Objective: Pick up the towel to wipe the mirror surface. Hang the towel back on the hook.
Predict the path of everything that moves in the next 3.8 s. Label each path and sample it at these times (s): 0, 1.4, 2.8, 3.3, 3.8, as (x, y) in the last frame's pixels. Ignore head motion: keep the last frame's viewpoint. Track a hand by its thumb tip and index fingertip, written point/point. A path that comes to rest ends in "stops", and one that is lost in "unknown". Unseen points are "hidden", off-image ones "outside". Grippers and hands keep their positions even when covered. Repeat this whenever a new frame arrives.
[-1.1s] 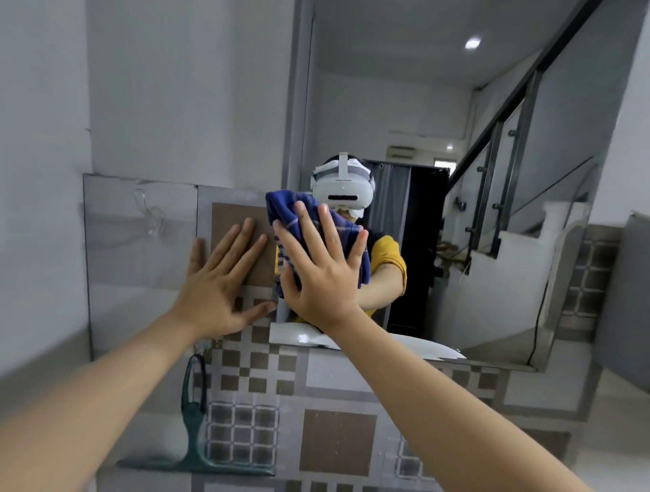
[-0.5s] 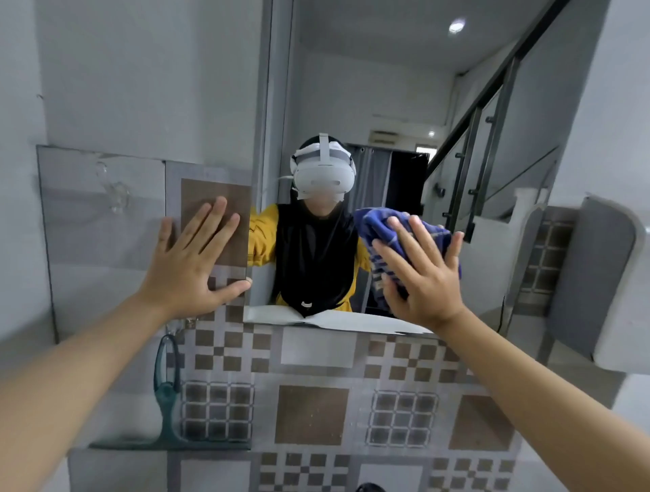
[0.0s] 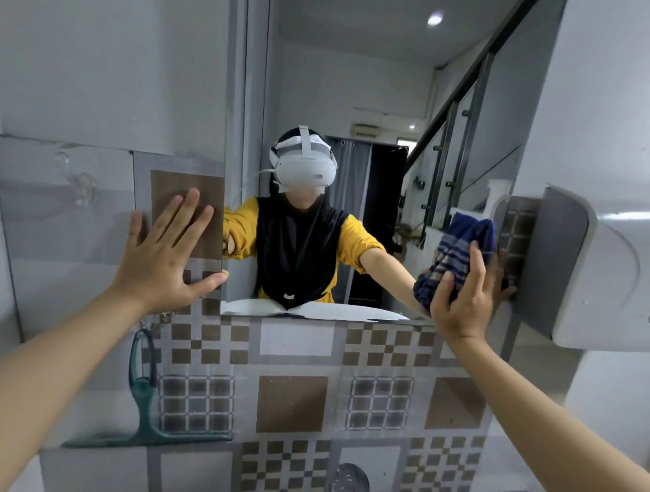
blue plaid towel: (455, 260) (241, 309) (56, 216) (65, 212) (64, 228)
left hand: (229, 272)/(211, 206) (202, 241)/(213, 208) outside/(33, 146) (40, 175)/(55, 149) (33, 190)/(52, 170)
right hand: (449, 269)/(471, 242) (236, 322)/(250, 284) (72, 168)/(70, 131) (65, 168)/(83, 148) (73, 177)/(98, 164)

